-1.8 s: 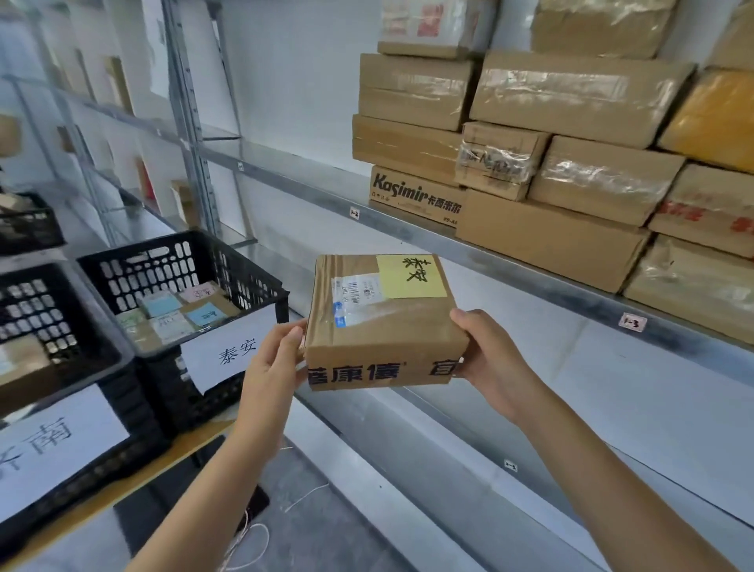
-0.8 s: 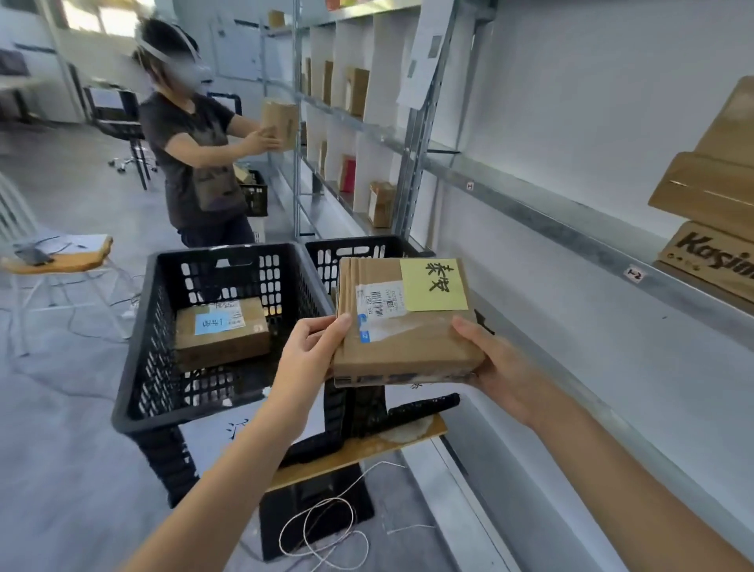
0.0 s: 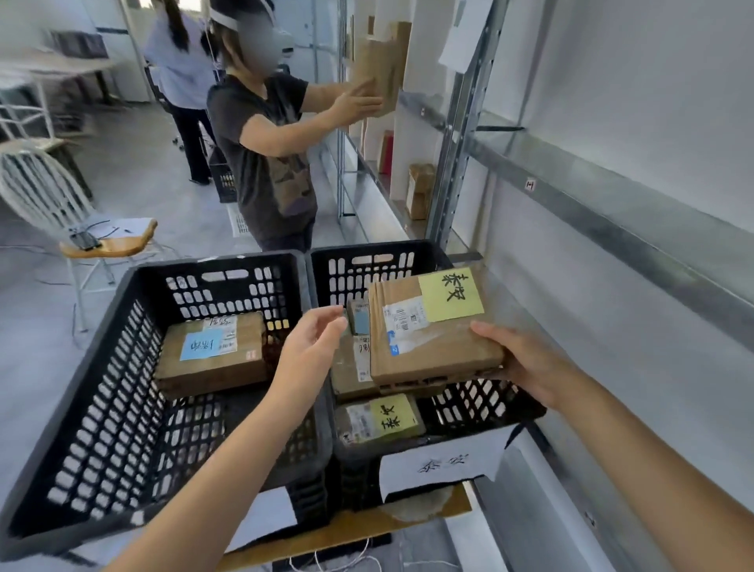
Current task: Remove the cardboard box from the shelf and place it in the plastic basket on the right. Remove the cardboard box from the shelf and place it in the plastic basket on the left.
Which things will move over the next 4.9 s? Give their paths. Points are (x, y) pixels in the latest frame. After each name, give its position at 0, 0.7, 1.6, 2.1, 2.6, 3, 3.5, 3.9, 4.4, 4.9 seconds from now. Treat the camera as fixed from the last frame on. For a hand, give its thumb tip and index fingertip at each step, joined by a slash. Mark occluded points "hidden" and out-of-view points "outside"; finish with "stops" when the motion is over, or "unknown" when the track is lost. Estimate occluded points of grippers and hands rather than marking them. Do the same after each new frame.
flat cardboard box with yellow note: (430, 328) (440, 395) (454, 402) (458, 402) (458, 402) (458, 402) (458, 402) hidden hidden hidden
left hand: (341, 317)/(345, 304) (393, 335)/(383, 330) (428, 392)/(416, 374) (420, 338)/(417, 324) (419, 341)/(404, 287) (563, 428)/(556, 331) unknown
right hand: (468, 326)/(459, 328) (467, 405)/(453, 398) (473, 405)/(470, 360) (468, 345)/(470, 341) (481, 354)/(493, 314) (664, 492)/(734, 405) unknown

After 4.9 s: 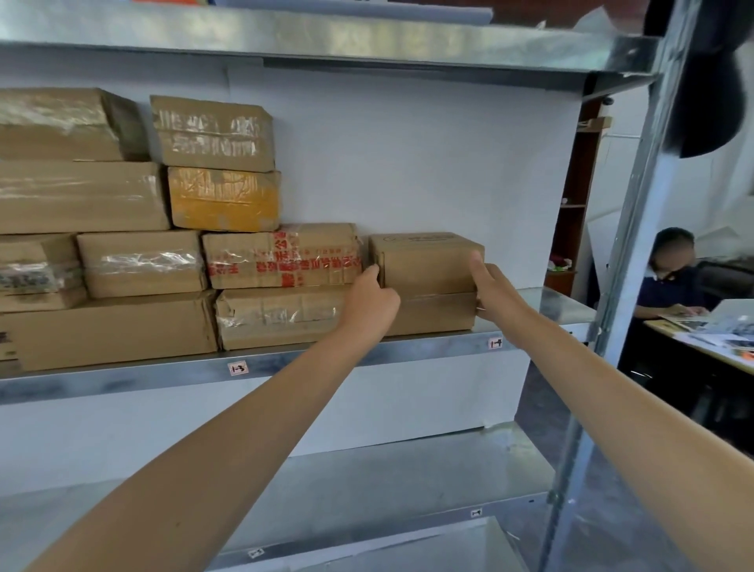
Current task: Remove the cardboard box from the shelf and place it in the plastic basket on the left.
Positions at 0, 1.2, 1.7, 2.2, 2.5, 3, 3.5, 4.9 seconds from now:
cardboard box with green note: (426, 283) (372, 264) (314, 296) (169, 385) (50, 465) outside hidden hidden
left hand: (382, 298)/(380, 266) (277, 267)/(302, 264) (200, 332)/(219, 305) (5, 448)/(34, 452) outside outside unknown
right hand: (472, 248)/(470, 267) (448, 289)/(438, 252) (381, 276)/(350, 293) (232, 421)/(238, 368) (121, 509)/(127, 433) outside unknown

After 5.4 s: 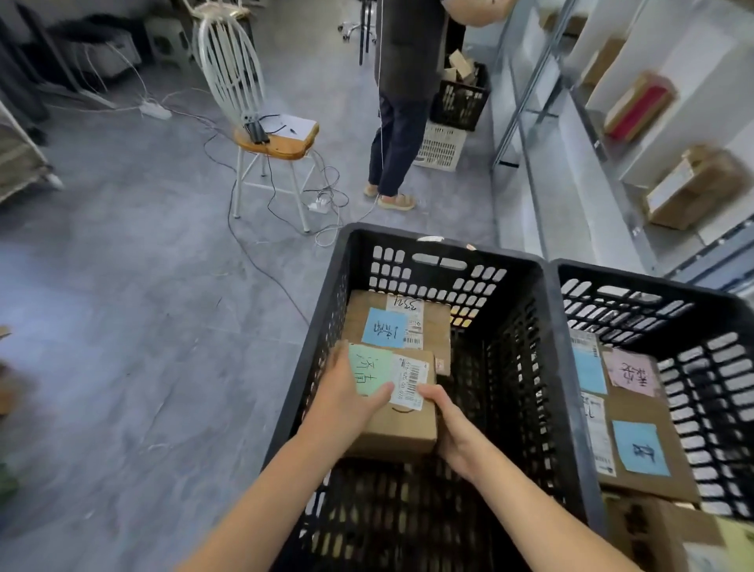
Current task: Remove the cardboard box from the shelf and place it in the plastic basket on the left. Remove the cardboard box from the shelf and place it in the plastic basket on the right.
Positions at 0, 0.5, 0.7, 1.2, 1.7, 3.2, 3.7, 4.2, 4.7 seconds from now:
cardboard box with green note: (389, 399) (381, 406) (377, 407) (371, 413) stops
left hand: (390, 387)/(355, 344) (395, 401)/(353, 350) (410, 407)/(371, 349) (554, 451)/(546, 374) unknown
right hand: (411, 391)/(402, 391) (399, 398)/(405, 386) (415, 392)/(433, 378) (604, 458)/(618, 410) unknown

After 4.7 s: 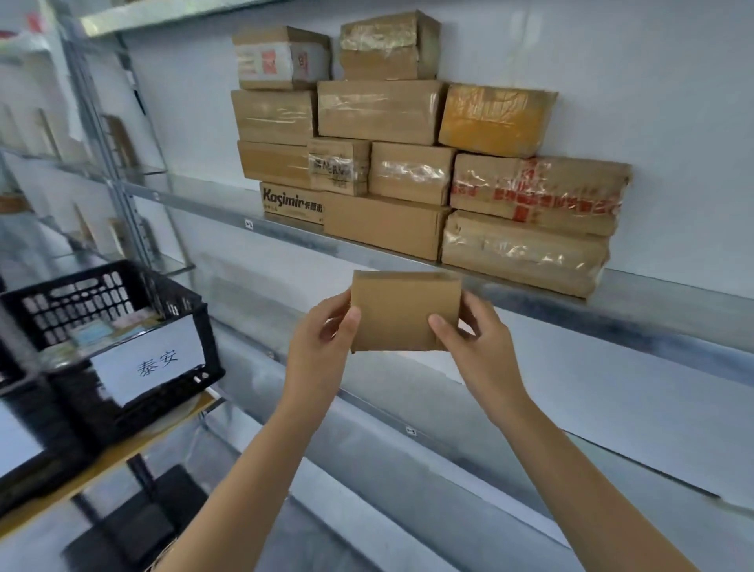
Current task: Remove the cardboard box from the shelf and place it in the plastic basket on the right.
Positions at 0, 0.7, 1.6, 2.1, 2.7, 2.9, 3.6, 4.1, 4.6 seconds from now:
small cardboard box with yellow note: (404, 310) (255, 330) (46, 345) outside (78, 266) (94, 260) (74, 295) (54, 319) (47, 328)
left hand: (351, 309)/(355, 293) (186, 355)/(202, 344) outside outside (19, 303)/(8, 299) (48, 301)/(31, 295) (52, 296)/(19, 295) (51, 303)/(25, 303) (51, 308)/(23, 307)
right hand: (432, 315)/(446, 286) (288, 340)/(297, 310) (60, 336)/(87, 340) outside (79, 257)/(82, 266) (98, 251)/(100, 257) (73, 282)/(78, 288) (54, 308)/(66, 306) (52, 318)/(55, 322)

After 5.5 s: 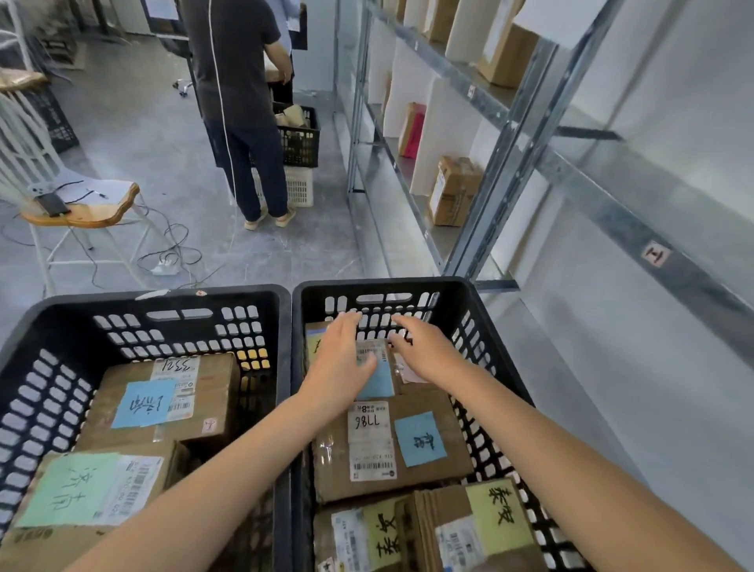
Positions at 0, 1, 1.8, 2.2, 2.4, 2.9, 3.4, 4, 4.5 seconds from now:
left hand: (374, 352)/(359, 309) outside/(586, 523) unknown
right hand: (389, 332)/(393, 312) outside/(624, 522) unknown

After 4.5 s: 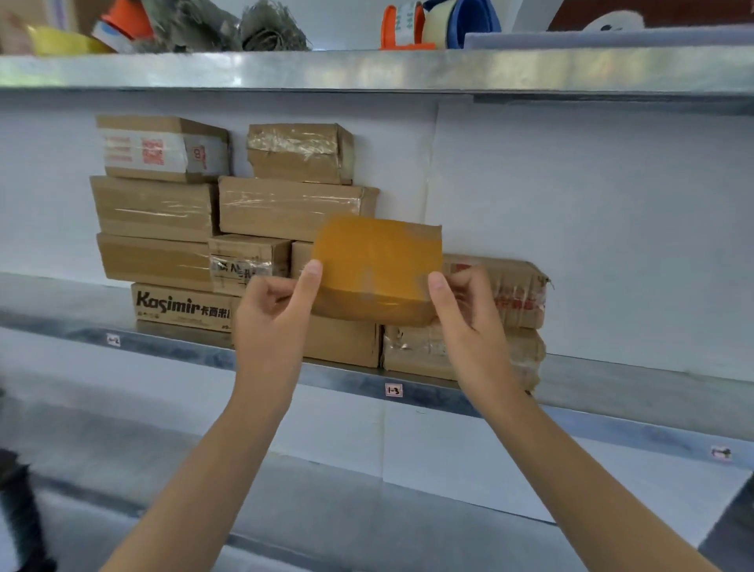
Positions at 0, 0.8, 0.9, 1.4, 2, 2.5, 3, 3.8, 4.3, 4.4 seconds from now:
orange-taped box: (377, 270) (69, 501) (9, 526) outside outside outside outside outside stops
left hand: (315, 262)/(305, 292) outside outside outside outside outside outside outside outside outside
right hand: (435, 276)/(432, 287) (136, 482)/(164, 478) (101, 478)/(130, 497) outside outside outside outside outside outside outside

